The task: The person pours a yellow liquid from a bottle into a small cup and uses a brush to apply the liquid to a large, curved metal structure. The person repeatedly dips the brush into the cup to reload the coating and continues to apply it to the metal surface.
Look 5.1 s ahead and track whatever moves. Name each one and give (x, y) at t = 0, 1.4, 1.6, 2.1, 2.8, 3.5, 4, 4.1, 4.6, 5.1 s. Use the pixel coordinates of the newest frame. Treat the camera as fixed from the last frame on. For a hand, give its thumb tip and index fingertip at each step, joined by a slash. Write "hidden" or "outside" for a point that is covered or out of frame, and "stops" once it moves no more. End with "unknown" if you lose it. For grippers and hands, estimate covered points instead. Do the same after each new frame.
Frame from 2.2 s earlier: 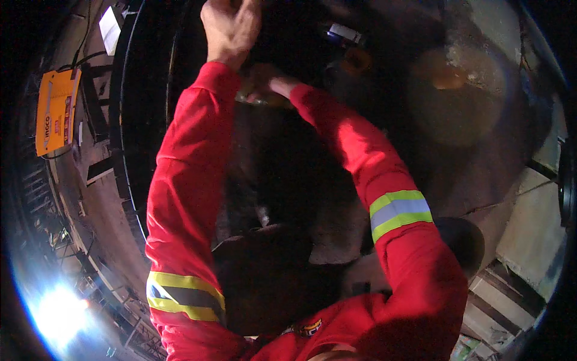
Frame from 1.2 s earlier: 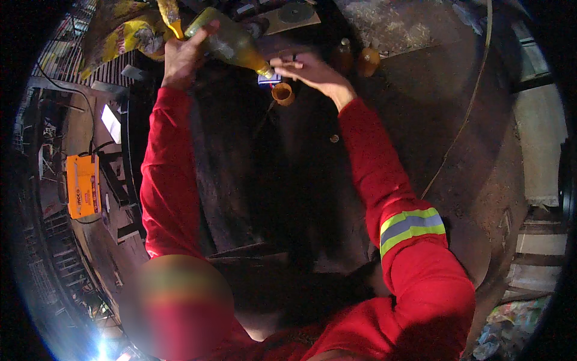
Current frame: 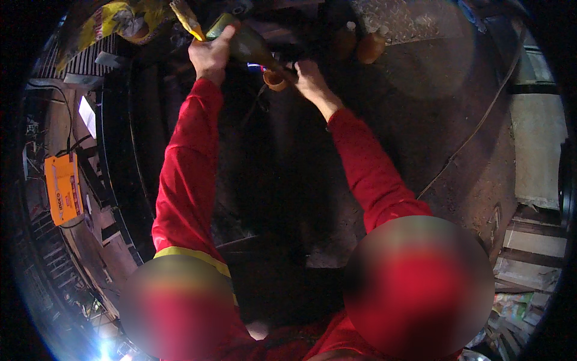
greenish clear glass bottle: (243, 43) (242, 46) (240, 46) (245, 46) (255, 46) (255, 45) (251, 45) (253, 44) (254, 47) (258, 48)
yellow-handled paintbrush: (189, 22) (193, 24) (193, 25) (200, 22) (219, 20) (223, 20) (222, 18) (223, 18) (226, 18) (231, 23)
white bottle stopper: hidden hidden hidden hidden hidden hidden hidden hidden (276, 116) (286, 134)
left hand: (230, 26)/(222, 27) (238, 31)/(222, 28) (239, 33)/(222, 28) (245, 33)/(227, 26) (259, 36)/(237, 26) (259, 40)/(236, 29) (252, 40)/(237, 26) (257, 39)/(238, 27) (259, 43)/(241, 29) (262, 46)/(238, 32)
right hand: (282, 73)/(283, 66) (278, 80)/(288, 80) (277, 81)/(291, 84) (280, 90)/(293, 88) (282, 95)/(300, 93) (284, 95)/(301, 89) (292, 97)/(290, 89) (292, 100)/(291, 92) (284, 117)/(280, 107) (254, 233)/(263, 265)

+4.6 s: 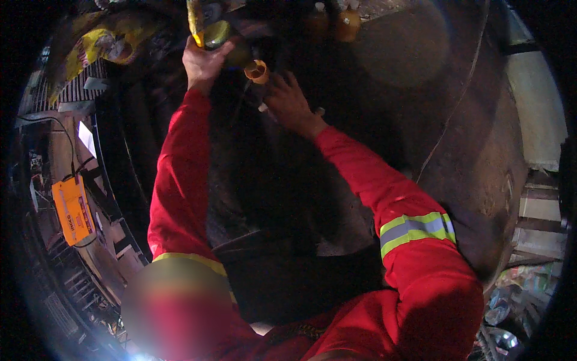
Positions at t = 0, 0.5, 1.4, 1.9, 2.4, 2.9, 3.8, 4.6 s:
white bottle stopper: (263, 107) (276, 124) stops
left hand: (231, 41)/(213, 31) (236, 43)/(211, 35) (238, 41)/(216, 31) (238, 41)/(211, 33) (240, 40)/(212, 33) (231, 39)/(209, 29) (234, 36)/(207, 30) (227, 36)/(200, 31)
right hand: (271, 107)/(266, 98) (245, 222)/(259, 255) (209, 235)/(213, 248) (214, 250)/(215, 255) (215, 253)/(220, 259) (212, 250)/(220, 258) (210, 251)/(217, 259) (210, 256)/(219, 262)

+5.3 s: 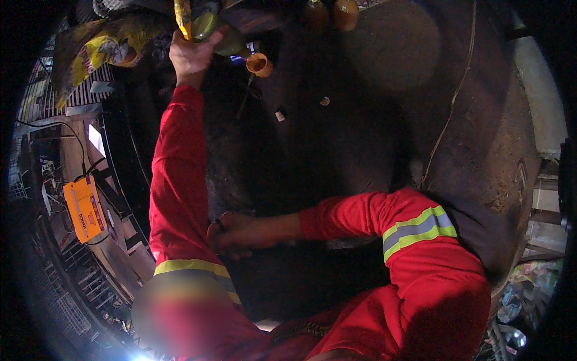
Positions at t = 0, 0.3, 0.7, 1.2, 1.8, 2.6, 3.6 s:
greenish clear glass bottle: (222, 36) (222, 37) (225, 37) (228, 37) (230, 41) (232, 41) (224, 50)
yellow-handled paintbrush: (183, 19) (183, 19) (188, 19) (193, 20) (198, 22) (198, 22) (176, 29)
left hand: (221, 31)/(194, 27) (221, 32)/(196, 28) (224, 33)/(199, 29) (228, 33)/(202, 29) (232, 37)/(208, 30) (226, 38)/(205, 29) (210, 42)/(199, 41)

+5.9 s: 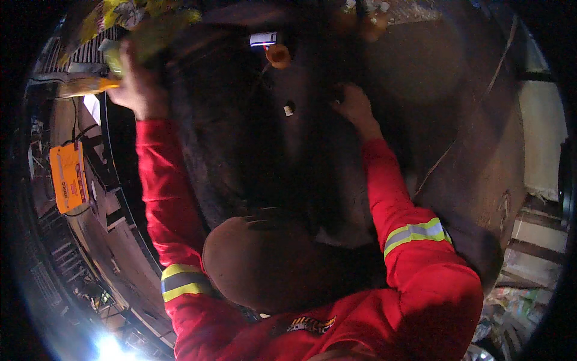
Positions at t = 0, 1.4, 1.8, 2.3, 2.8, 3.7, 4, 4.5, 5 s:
greenish clear glass bottle: (149, 41) (242, 92) (250, 93) (251, 101) (250, 104) (239, 103) (225, 92) (211, 57) (213, 59)
yellow-handled paintbrush: (90, 87) (197, 109) (207, 118) (204, 123) (200, 127) (198, 135) (208, 128) (211, 131) (227, 131)
white bottle stopper: (288, 110) (288, 110) (308, 75) (287, 84) (287, 90) (261, 79) (234, 59) (204, 41) (199, 48)
left hand: (125, 45)/(115, 53) (224, 94)/(231, 103) (220, 104)/(235, 103) (221, 108)/(234, 110) (216, 112)/(231, 110) (212, 114)/(227, 115) (208, 114)/(231, 104) (235, 127)/(236, 124) (234, 141)/(241, 136)
right hand: (331, 102)/(332, 86) (294, 110)/(303, 104) (318, 82)/(320, 73) (299, 89)/(297, 78) (295, 92)/(291, 82) (277, 95)/(275, 66) (238, 115)/(254, 93) (214, 73)/(220, 59) (227, 77)/(236, 59)

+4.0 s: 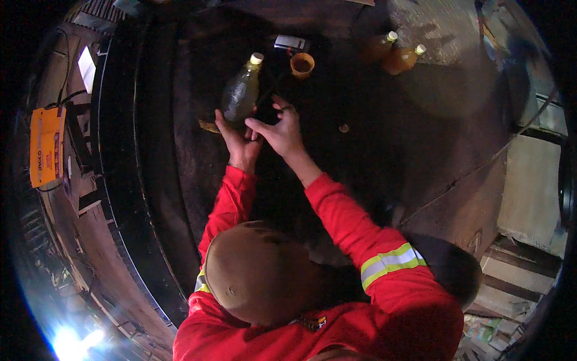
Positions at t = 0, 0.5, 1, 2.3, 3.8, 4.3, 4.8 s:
greenish clear glass bottle: (242, 93) (232, 49) (232, 52) (232, 47) (232, 47) hidden hidden
yellow-handled paintbrush: (210, 126) (211, 129) (225, 131) (282, 25) (257, 46) (263, 34) (266, 26)
glass bottle of amber liquid: (377, 48) (377, 48) (377, 48) (312, 77) (266, 80) (268, 67) (262, 58)
white bottle stopper: (257, 59) (224, 29) (218, 34) stops
white bottle stopper: (392, 36) (392, 36) (392, 36) (338, 44) (381, 59) (376, 74) (364, 75)
left hand: (214, 111)/(240, 105) (238, 131)/(239, 127) (231, 144)/(238, 139) (327, 104)/(297, 68) (258, 106)/(246, 75) (249, 86)/(245, 52) (241, 68)/(246, 43)
right hand: (248, 121)/(268, 100) (227, 66)/(237, 53) (238, 74)/(253, 57) (330, 60)/(341, 63) (401, 72)/(401, 58) (388, 80)/(391, 76) (376, 82)/(381, 77)

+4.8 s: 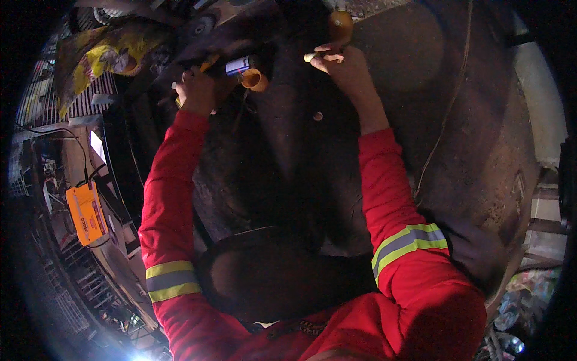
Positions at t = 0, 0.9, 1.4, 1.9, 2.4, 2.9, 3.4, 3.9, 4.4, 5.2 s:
yellow-handled paintbrush: (209, 62) (211, 55) (208, 51) (214, 46) (215, 51) (218, 49) stops
glass bottle of amber liquid: (221, 88) (220, 82) (217, 78) (187, 82) (188, 87) (194, 83) (203, 79) (201, 82) (197, 84) (201, 81)
white bottle stopper: (310, 58) (309, 64) (308, 64) (301, 65) (304, 66) (306, 67) (312, 67) (308, 68) stops
left hand: (207, 104)/(201, 83) (209, 93)/(200, 69) (236, 78)/(201, 64) (242, 69)/(212, 59) (240, 74)/(212, 65) (238, 73)/(215, 64) (231, 72)/(217, 60) stops
right hand: (312, 60)/(318, 53) (308, 65)/(315, 59) (307, 66)/(312, 62) (304, 68)/(309, 60) (305, 69)/(309, 60) stops

